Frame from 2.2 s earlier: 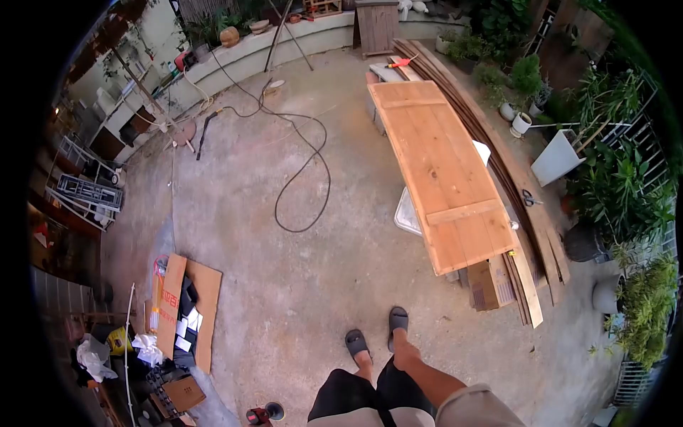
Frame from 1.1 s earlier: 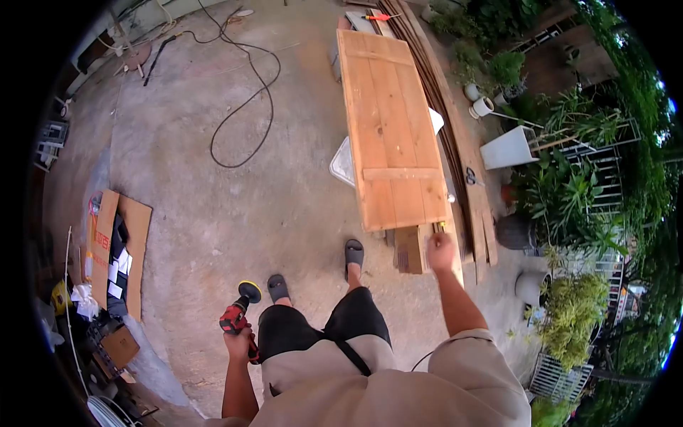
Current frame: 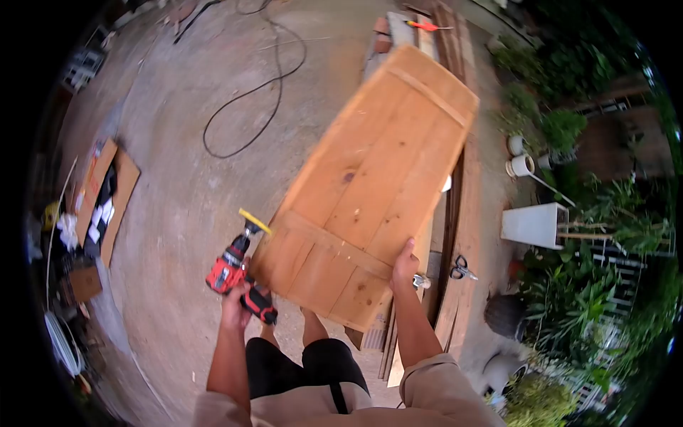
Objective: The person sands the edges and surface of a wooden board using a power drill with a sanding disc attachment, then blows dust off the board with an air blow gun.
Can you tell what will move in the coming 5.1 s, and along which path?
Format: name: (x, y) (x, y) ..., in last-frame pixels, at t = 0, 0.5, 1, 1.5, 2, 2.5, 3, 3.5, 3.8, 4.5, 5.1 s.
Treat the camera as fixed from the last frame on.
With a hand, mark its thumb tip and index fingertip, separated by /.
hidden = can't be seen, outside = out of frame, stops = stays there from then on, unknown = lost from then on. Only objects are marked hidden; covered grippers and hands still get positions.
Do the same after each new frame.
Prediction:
red cordless drill with sanding disc: (228, 271) (171, 243) (179, 261) (181, 248) (176, 240) (176, 240) (179, 239) (172, 236) (171, 196) (181, 190) (169, 248)
wooden board with two cross battens: (366, 187) (361, 188) (339, 189) (336, 190) (337, 190) (338, 190) hidden hidden hidden (346, 186) (344, 188)
left hand: (246, 287)/(247, 264) (184, 254)/(183, 238) (185, 278)/(184, 265) (185, 268)/(184, 253) (180, 260)/(181, 248) (179, 262)/(182, 246) (182, 260)/(185, 248) (173, 258)/(177, 243) (166, 222)/(169, 215) (168, 213)/(171, 209) (168, 271)/(171, 264)
right hand: (412, 239)/(396, 251) (397, 237)/(397, 248) (309, 190)/(335, 173) (308, 190)/(333, 173) unknown

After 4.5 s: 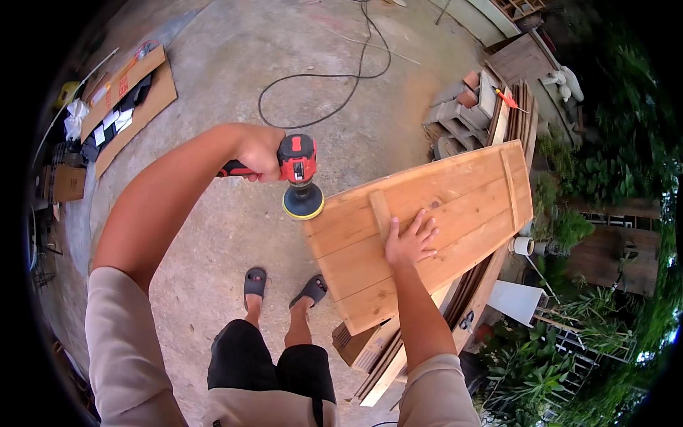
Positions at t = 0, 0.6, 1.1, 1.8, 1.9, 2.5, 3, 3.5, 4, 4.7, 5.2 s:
red cordless drill with sanding disc: (298, 161) (223, 211) (241, 238) (254, 250) (256, 250) (264, 256) (273, 278) (282, 296) (290, 312) (309, 344) (257, 323)
wooden board with two cross battens: (423, 224) (417, 226) (412, 228) (409, 227) (409, 227) hidden hidden hidden hidden hidden (423, 233)
left hand: (266, 178)/(270, 174) (209, 237)/(216, 230) (245, 262)/(250, 246) (256, 273)/(266, 260) (258, 274)/(269, 261) (271, 276)/(283, 263) (279, 299)/(291, 284) (289, 316)/(301, 302) (297, 332)/(307, 318) (315, 361)/(321, 350) (272, 340)/(271, 332)

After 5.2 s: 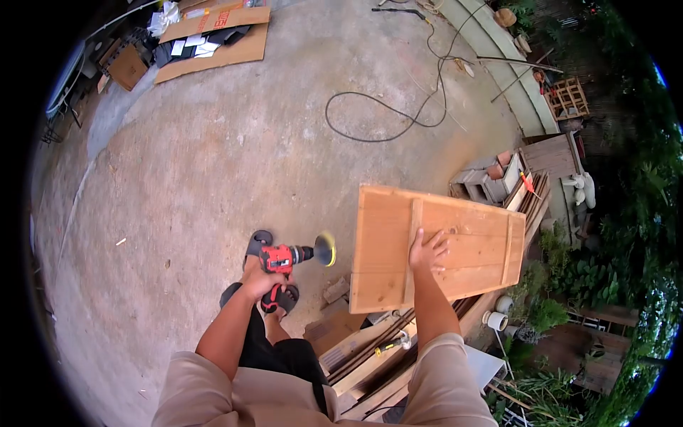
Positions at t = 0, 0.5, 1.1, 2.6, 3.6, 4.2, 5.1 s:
red cordless drill with sanding disc: (280, 259) (303, 188) (302, 190) (305, 186) (311, 162) (310, 155) (303, 196)
left hand: (285, 282)/(288, 274) (305, 208)/(309, 202) (303, 208)/(306, 201) (300, 207)/(307, 202) (304, 179)/(316, 178) (302, 172)/(312, 170) (304, 218)/(311, 209)

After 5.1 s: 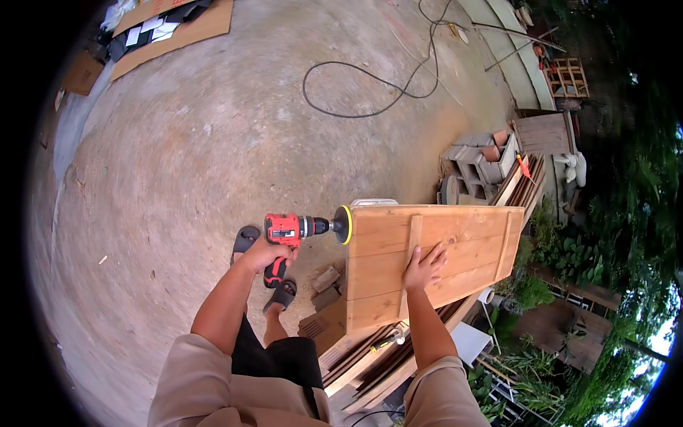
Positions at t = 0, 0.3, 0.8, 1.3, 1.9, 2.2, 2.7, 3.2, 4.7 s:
red cordless drill with sanding disc: (285, 230) (285, 231) (285, 236) (286, 245) (286, 252) (286, 259) (290, 272) (290, 289) (288, 276)
left hand: (290, 258)/(296, 244) (290, 260)/(297, 246) (289, 265)/(298, 250) (290, 273)/(298, 257) (290, 280)/(297, 265) (290, 286)/(296, 274) (298, 299)/(302, 287) (296, 313)/(302, 300) (293, 300)/(300, 288)

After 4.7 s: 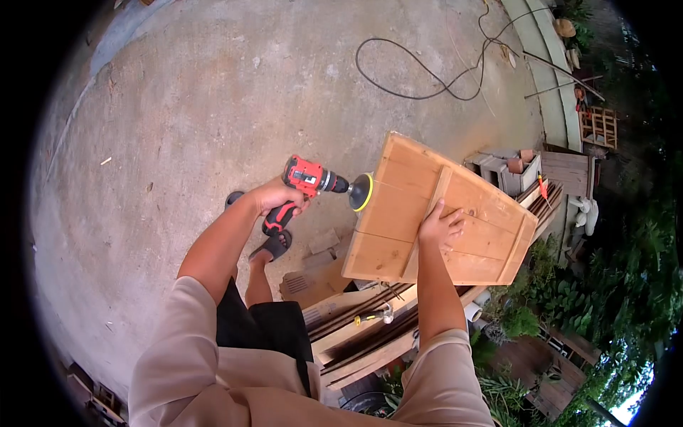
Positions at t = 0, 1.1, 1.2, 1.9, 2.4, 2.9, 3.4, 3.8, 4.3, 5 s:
red cordless drill with sanding disc: (306, 177) (295, 222) (296, 215) (295, 224) (288, 251) (285, 271) (263, 247) (285, 209) (294, 224) (280, 261)
left hand: (302, 205)/(313, 197) (292, 248)/(302, 239) (295, 243)/(304, 234) (293, 253)/(300, 245) (287, 277)/(294, 267) (284, 295)/(289, 286) (260, 271)/(267, 261) (276, 233)/(283, 226) (286, 247)/(290, 240) (275, 282)/(280, 275)

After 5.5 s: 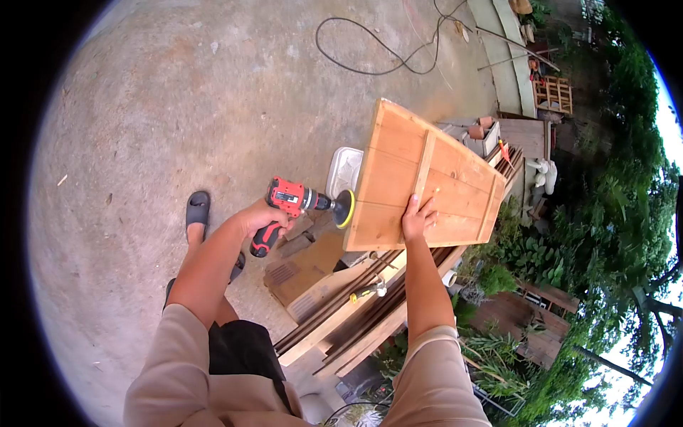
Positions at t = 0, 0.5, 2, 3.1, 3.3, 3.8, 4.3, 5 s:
red cordless drill with sanding disc: (289, 197) (286, 220) (289, 227) (289, 278) (283, 280) (291, 279) (289, 278) (285, 266)
left hand: (286, 225)/(297, 215) (284, 246)/(294, 238) (291, 255)/(295, 246) (292, 300)/(295, 292) (292, 297)/(294, 289) (297, 290)/(296, 285) (297, 288)/(296, 280) (297, 287)/(303, 272)

